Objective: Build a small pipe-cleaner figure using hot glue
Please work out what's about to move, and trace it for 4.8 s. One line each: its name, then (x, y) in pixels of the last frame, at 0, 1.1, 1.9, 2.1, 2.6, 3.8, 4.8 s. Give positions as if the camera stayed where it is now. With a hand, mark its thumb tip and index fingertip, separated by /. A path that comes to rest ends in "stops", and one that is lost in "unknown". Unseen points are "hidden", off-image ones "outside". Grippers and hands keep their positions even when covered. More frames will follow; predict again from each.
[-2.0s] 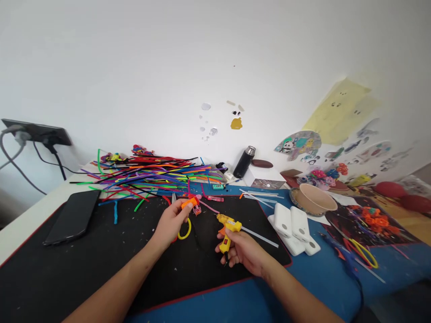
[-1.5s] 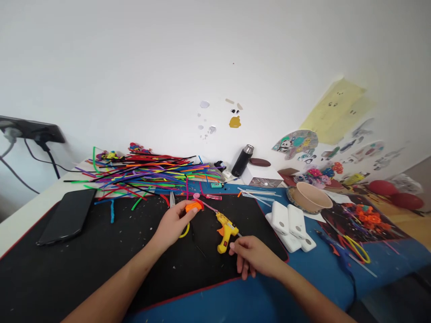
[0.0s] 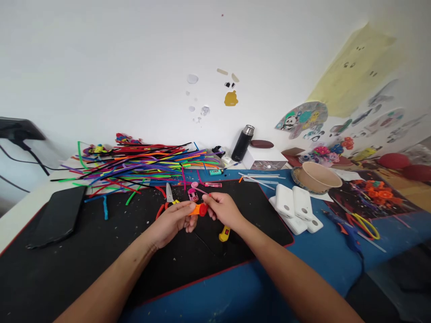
orange and red pipe-cleaner figure: (199, 210) (195, 206) (203, 223) (200, 218) (194, 208) (191, 201) (196, 208)
left hand: (198, 205)/(195, 215) (194, 203)/(188, 215) (208, 222)/(203, 230) (205, 218)/(200, 225) (198, 208)/(201, 199) (190, 201)/(196, 194) (201, 209)/(207, 201)
right hand: (201, 195)/(206, 209) (203, 186)/(209, 201) (200, 197)/(202, 208) (201, 200)/(202, 209) (199, 208)/(199, 220) (206, 207)/(201, 197) (203, 203)/(203, 210)

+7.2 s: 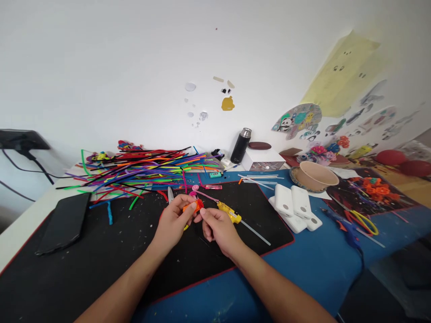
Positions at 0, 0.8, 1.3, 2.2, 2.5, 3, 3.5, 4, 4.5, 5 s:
yellow hot glue gun: (229, 213) (229, 213) (229, 213) (229, 213) (229, 213) (228, 216) (227, 214) (212, 208) (216, 203) (220, 207)
orange and red pipe-cleaner figure: (197, 206) (198, 214) (201, 210) (195, 204) (195, 206) (198, 211) (207, 226) (206, 229) (207, 232) (210, 243)
left hand: (198, 202)/(196, 204) (199, 203)/(199, 207) (205, 211)/(201, 202) (198, 203)/(195, 199) (197, 203)/(195, 199) (202, 208)/(199, 204) (213, 223)/(210, 216) (211, 225)/(211, 221) (209, 229)/(212, 222) (214, 240)/(217, 234)
right hand: (201, 207)/(196, 222) (203, 210)/(198, 208) (205, 205)/(205, 211) (207, 211)/(202, 213) (226, 226)/(221, 228) (217, 233)/(221, 219) (226, 226)/(225, 223) (216, 224)/(214, 221) (217, 219)/(222, 223) (216, 220)/(212, 223)

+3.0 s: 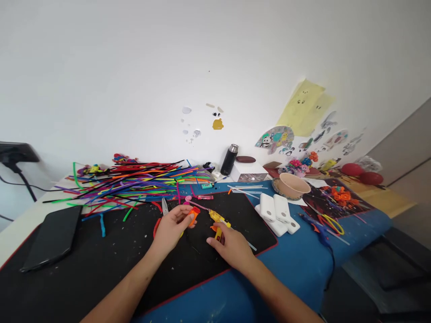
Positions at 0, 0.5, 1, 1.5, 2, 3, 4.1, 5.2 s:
yellow hot glue gun: (220, 222) (218, 220) (205, 214) (210, 208) (212, 212) (221, 209) (221, 213) (227, 213)
orange and red pipe-cleaner figure: (193, 217) (201, 231) (200, 234) (201, 235) (205, 245) (203, 232) (198, 227) (196, 223)
left hand: (197, 214)/(193, 211) (207, 226)/(204, 223) (205, 228)/(205, 226) (204, 231)/(205, 227) (208, 240)/(210, 237) (205, 227)/(204, 227) (200, 221)/(203, 216) (199, 218)/(197, 213)
right hand: (210, 239)/(213, 226) (217, 232)/(217, 230) (209, 228)/(207, 227) (210, 223)/(214, 227) (209, 224)/(206, 228) (215, 214)/(215, 224) (213, 217)/(210, 221) (212, 220)/(215, 219)

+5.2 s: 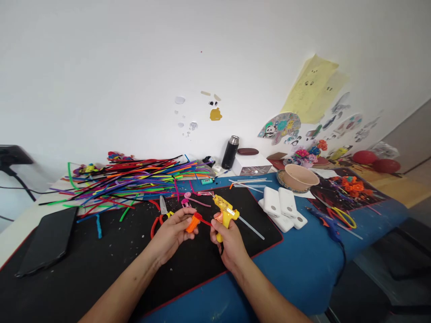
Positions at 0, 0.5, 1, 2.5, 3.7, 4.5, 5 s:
yellow hot glue gun: (226, 211) (218, 211) (216, 216) (222, 212) stops
orange and red pipe-cleaner figure: (194, 223) (186, 215) (188, 215) (197, 224) (197, 228) (197, 228) (197, 232)
left hand: (196, 218)/(195, 212) (192, 212)/(189, 207) (192, 211)/(188, 206) (200, 227)/(201, 215) (201, 222)/(200, 214) (204, 226)/(201, 215) (204, 225)/(205, 226)
right hand: (211, 219)/(215, 217) (203, 221)/(208, 220) (198, 227)/(203, 226) (208, 221)/(212, 218) stops

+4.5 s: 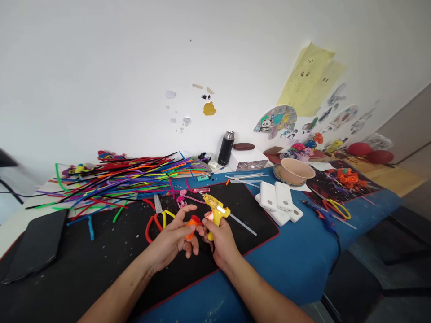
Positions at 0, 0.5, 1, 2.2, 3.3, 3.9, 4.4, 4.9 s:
yellow hot glue gun: (217, 209) (217, 209) (217, 208) (215, 208) (214, 209) (211, 210) (212, 215) (209, 220)
orange and red pipe-cleaner figure: (192, 226) (193, 230) (193, 231) (193, 228) (191, 229) (187, 227) (177, 216) (175, 214)
left hand: (198, 224)/(196, 212) (199, 223)/(201, 223) (198, 226)/(199, 225) (198, 220)/(200, 217) (199, 223)/(198, 223) (192, 218)/(195, 217) (179, 209)/(182, 209) (175, 206)/(179, 204)
right hand: (203, 219)/(206, 216) (202, 220)/(206, 216) (203, 218)/(207, 215) (202, 220)/(205, 215) (200, 222)/(202, 215) (197, 223)/(199, 219) (207, 221)/(198, 221) (200, 226)/(196, 232)

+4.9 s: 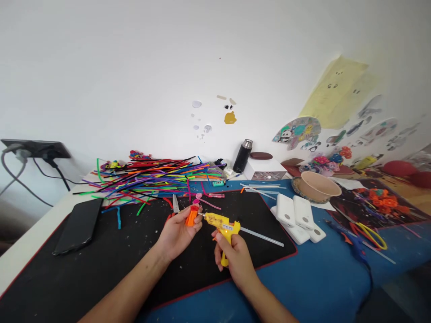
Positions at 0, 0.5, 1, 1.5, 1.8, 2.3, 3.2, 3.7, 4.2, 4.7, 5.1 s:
right hand: (217, 230)/(211, 236) (211, 229)/(209, 237) (211, 229)/(216, 247) (212, 229)/(217, 247) (212, 229)/(216, 249) (212, 228)/(216, 247) (213, 228)/(217, 248) (212, 229)/(217, 248) (212, 229)/(218, 250) (213, 230)/(217, 248) (211, 232)/(216, 247)

